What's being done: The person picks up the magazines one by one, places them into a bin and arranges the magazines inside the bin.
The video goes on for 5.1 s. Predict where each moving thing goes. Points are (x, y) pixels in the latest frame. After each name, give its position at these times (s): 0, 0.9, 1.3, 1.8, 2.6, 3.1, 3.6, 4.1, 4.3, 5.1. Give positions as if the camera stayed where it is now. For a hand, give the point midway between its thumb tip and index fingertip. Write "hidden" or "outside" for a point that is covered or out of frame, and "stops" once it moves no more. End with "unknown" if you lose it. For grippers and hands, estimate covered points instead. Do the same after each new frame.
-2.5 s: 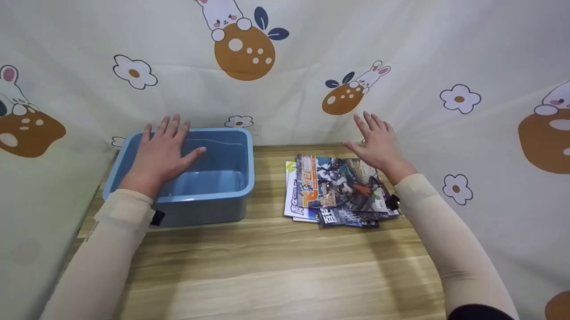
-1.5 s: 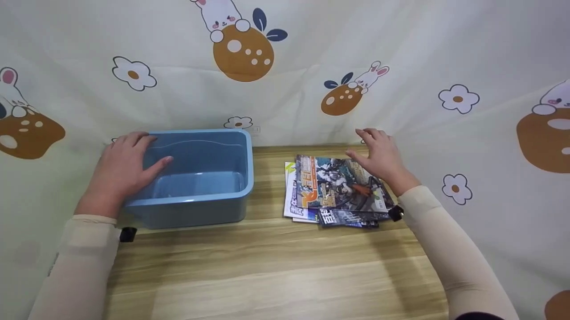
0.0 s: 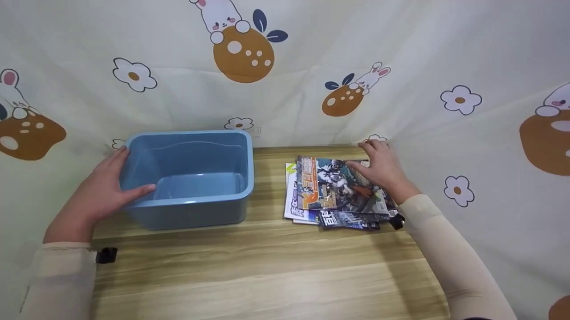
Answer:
right hand: (349, 157) (349, 163) (348, 168) (354, 175) (356, 181) (355, 184) (356, 184) (358, 180) (358, 178) (363, 174)

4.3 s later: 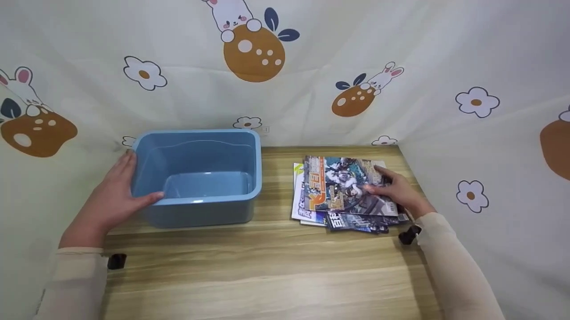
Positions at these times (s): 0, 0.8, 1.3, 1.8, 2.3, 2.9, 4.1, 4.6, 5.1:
colorful comic magazine with orange title: (349, 185) (350, 182) (348, 179) (349, 175) (349, 170) (347, 168) (341, 159) (339, 155) (335, 151)
right hand: (367, 180) (372, 176) (371, 174) (373, 171) (374, 167) (372, 165) (369, 156) (369, 152) (365, 148)

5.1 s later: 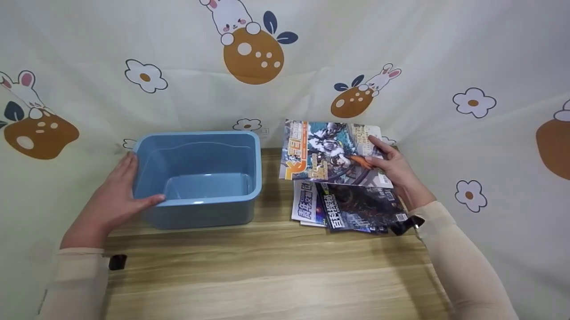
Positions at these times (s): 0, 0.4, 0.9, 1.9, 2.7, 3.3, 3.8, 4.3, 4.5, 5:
colorful comic magazine with orange title: (334, 152) (329, 149) (321, 146) (297, 147) (279, 150) (264, 155) (252, 157) (243, 160) (239, 160) (233, 159)
right hand: (364, 149) (361, 147) (354, 144) (330, 143) (313, 146) (298, 148) (286, 147) (276, 150) (274, 150) (266, 148)

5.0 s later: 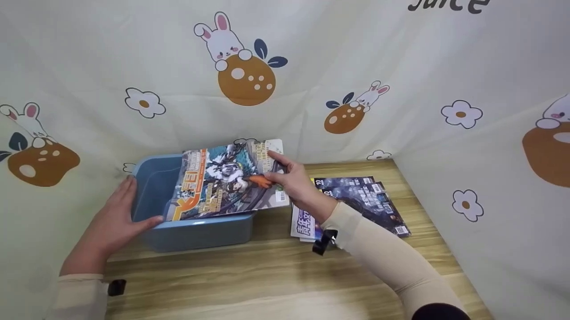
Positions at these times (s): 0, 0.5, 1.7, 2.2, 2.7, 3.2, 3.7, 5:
colorful comic magazine with orange title: (230, 179) (220, 179) (203, 180) (201, 181) (201, 182) (200, 183) (200, 185) (205, 191)
right hand: (262, 166) (252, 166) (234, 169) (229, 170) (227, 171) (224, 173) (222, 173) (218, 177)

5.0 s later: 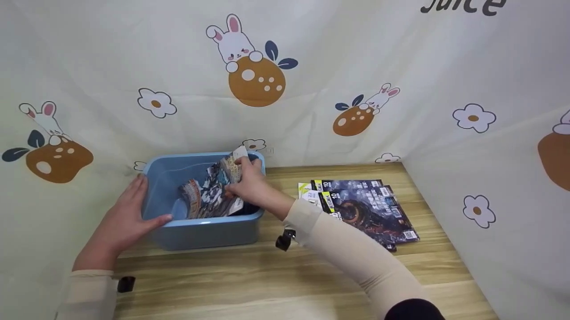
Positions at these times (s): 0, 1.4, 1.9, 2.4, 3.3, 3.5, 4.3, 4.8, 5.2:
right hand: (226, 177) (282, 181) (314, 188) (342, 191) (380, 202) (384, 202) stops

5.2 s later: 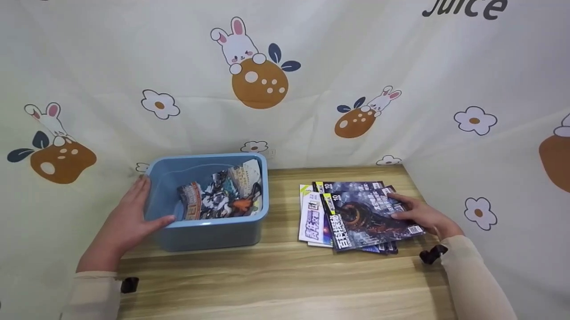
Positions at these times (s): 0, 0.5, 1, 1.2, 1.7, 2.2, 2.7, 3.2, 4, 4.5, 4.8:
dark science magazine with orange ring picture: (371, 215) (369, 206) (364, 198) (363, 193) (355, 188) (344, 182) (337, 176) (325, 170) (288, 171) (265, 173) (250, 173)
right hand: (387, 207) (385, 203) (384, 196) (384, 192) (378, 187) (370, 181) (364, 175) (352, 168) (320, 164) (294, 165) (281, 165)

